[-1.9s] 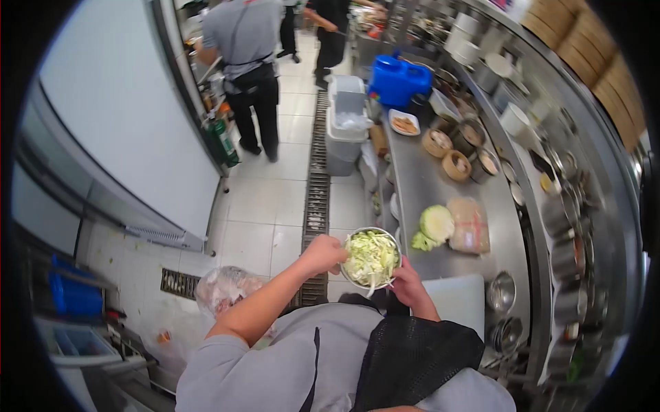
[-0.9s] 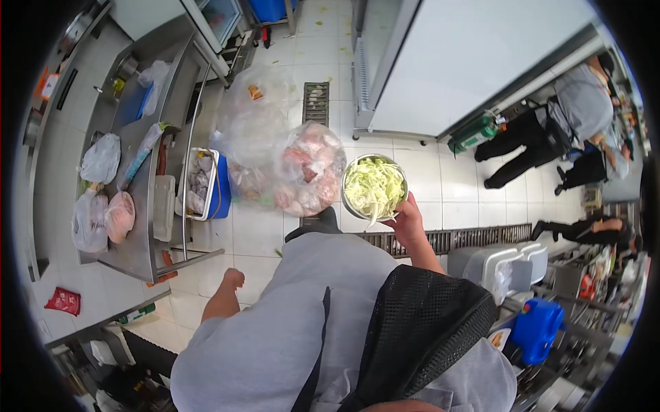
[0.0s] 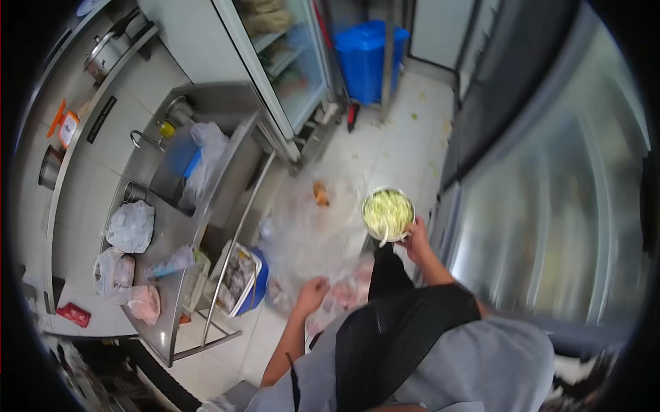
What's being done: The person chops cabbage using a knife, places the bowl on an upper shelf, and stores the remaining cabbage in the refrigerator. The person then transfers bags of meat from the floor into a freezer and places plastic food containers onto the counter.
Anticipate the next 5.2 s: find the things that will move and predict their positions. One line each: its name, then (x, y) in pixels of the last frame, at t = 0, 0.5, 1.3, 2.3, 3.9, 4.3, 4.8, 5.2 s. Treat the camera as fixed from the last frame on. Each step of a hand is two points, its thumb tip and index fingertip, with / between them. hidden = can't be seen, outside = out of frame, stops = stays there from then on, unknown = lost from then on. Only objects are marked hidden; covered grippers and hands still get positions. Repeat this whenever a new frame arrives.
metal bowl of chopped cabbage: (389, 214) (401, 212) (308, 368) hidden hidden hidden hidden hidden
left hand: (327, 286)/(326, 280) (306, 293)/(305, 293) outside unknown
right hand: (405, 227)/(407, 215) (424, 208)/(419, 194) (316, 378)/(298, 369) unknown

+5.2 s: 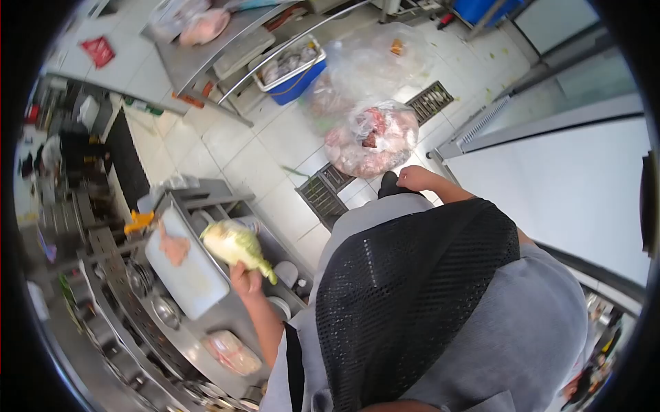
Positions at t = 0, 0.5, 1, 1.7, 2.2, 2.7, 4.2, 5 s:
half head of cabbage: (233, 245) (413, 85) (475, 42) outside outside outside outside outside
left hand: (240, 264)/(238, 245) (406, 90)/(412, 87) (469, 31)/(472, 42) outside outside unknown
right hand: (399, 186)/(402, 183) (466, 156)/(463, 161) (488, 153)/(485, 157) (519, 7)/(516, 12) outside outside outside outside

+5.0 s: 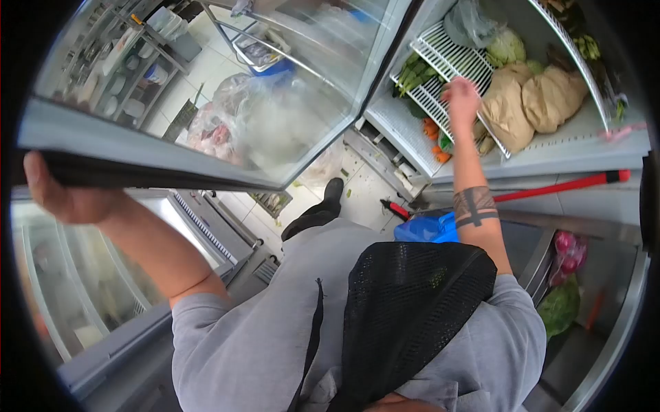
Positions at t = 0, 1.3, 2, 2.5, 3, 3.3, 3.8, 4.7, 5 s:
glass refrigerator door: (217, 88) (315, 110) stops
large clear plastic bag with orange food packets: (299, 134) (299, 134) (299, 134) (305, 143) (308, 134) (311, 142) (315, 138) (315, 143) (311, 128)
left hand: (31, 176)/(41, 126) (244, 229)/(244, 227) (240, 207)/(239, 209) (299, 169)/(298, 165) (275, 145)/(267, 138) (274, 158)/(269, 148) (260, 139)/(255, 133) (273, 154)/(268, 142) (264, 188)/(261, 182)
right hand: (454, 82)/(453, 78) (351, 227)/(357, 219) (324, 166)/(330, 161) (308, 142)/(308, 133) (321, 120)/(316, 105) (334, 144)/(323, 133) (320, 113)/(314, 98) (314, 132)/(316, 122) (310, 96)/(316, 83)

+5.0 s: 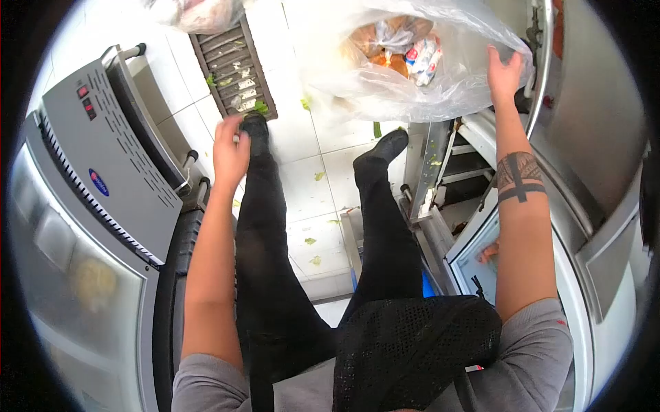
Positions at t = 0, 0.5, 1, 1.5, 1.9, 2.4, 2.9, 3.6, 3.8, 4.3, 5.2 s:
large clear plastic bag with orange food packets: (407, 57) (392, 35) stops
small clear bag of brownish meat: hidden hidden hidden hidden hidden hidden hidden hidden hidden outside (457, 121)
left hand: (243, 135)/(240, 116) (166, 194)/(163, 180) (151, 125)/(152, 115) (162, 26)/(172, 20) outside unknown
right hand: (488, 46)/(516, 45) (347, 121)/(363, 95) outside outside outside unknown

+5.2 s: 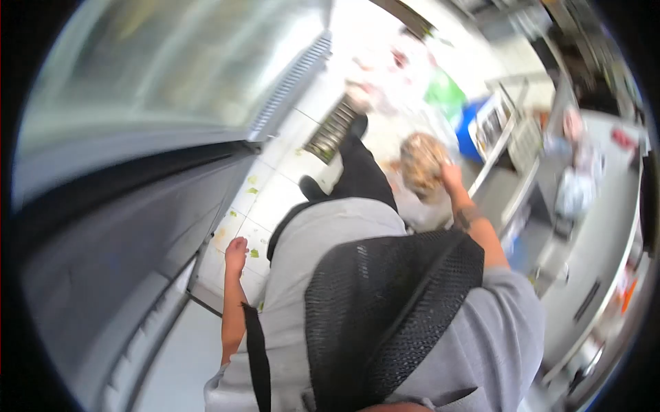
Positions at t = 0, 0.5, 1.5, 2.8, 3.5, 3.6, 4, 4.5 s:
small clear bag of brownish meat: (423, 165) (341, 152) (224, 289) (210, 305) (168, 303) (167, 287) stops
left hand: (244, 240)/(243, 238) (225, 315)/(226, 313) (241, 303)/(246, 301) (231, 302)/(235, 288) (169, 308)/(168, 301) (165, 303)/(163, 295) (175, 305)/(176, 294) (169, 299)/(169, 291)
right hand: (438, 168)/(442, 167) (366, 148)/(362, 140) (222, 281)/(220, 280) (203, 303)/(206, 303) (176, 316)/(173, 312) (184, 309)/(182, 305) (172, 295)/(174, 286) (168, 291)/(164, 286)

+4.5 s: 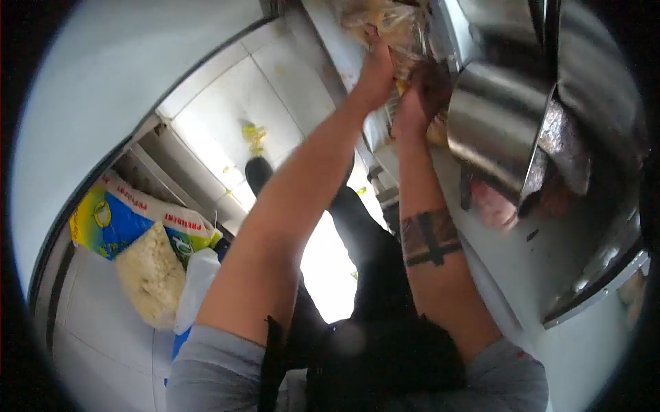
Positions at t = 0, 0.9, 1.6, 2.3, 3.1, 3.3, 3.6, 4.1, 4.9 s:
small clear bag of brownish meat: (390, 31) (386, 41) (367, 22) (367, 22) hidden hidden hidden hidden hidden
left hand: (397, 34)/(393, 34) (388, 89)/(330, 36) (236, 265)/(219, 249) (270, 318)/(271, 306) (416, 369)/(419, 360) (410, 367)/(416, 359) (413, 358)/(418, 349) (393, 364)/(392, 360) (366, 355)/(362, 353)
right hand: (417, 67)/(429, 58) (423, 65)/(435, 62) (354, 258)/(361, 235) (390, 375)/(395, 358) (336, 378)/(330, 375) (349, 375)/(344, 371) (341, 366)/(338, 363) (349, 365)/(348, 363) (362, 359)/(355, 353)

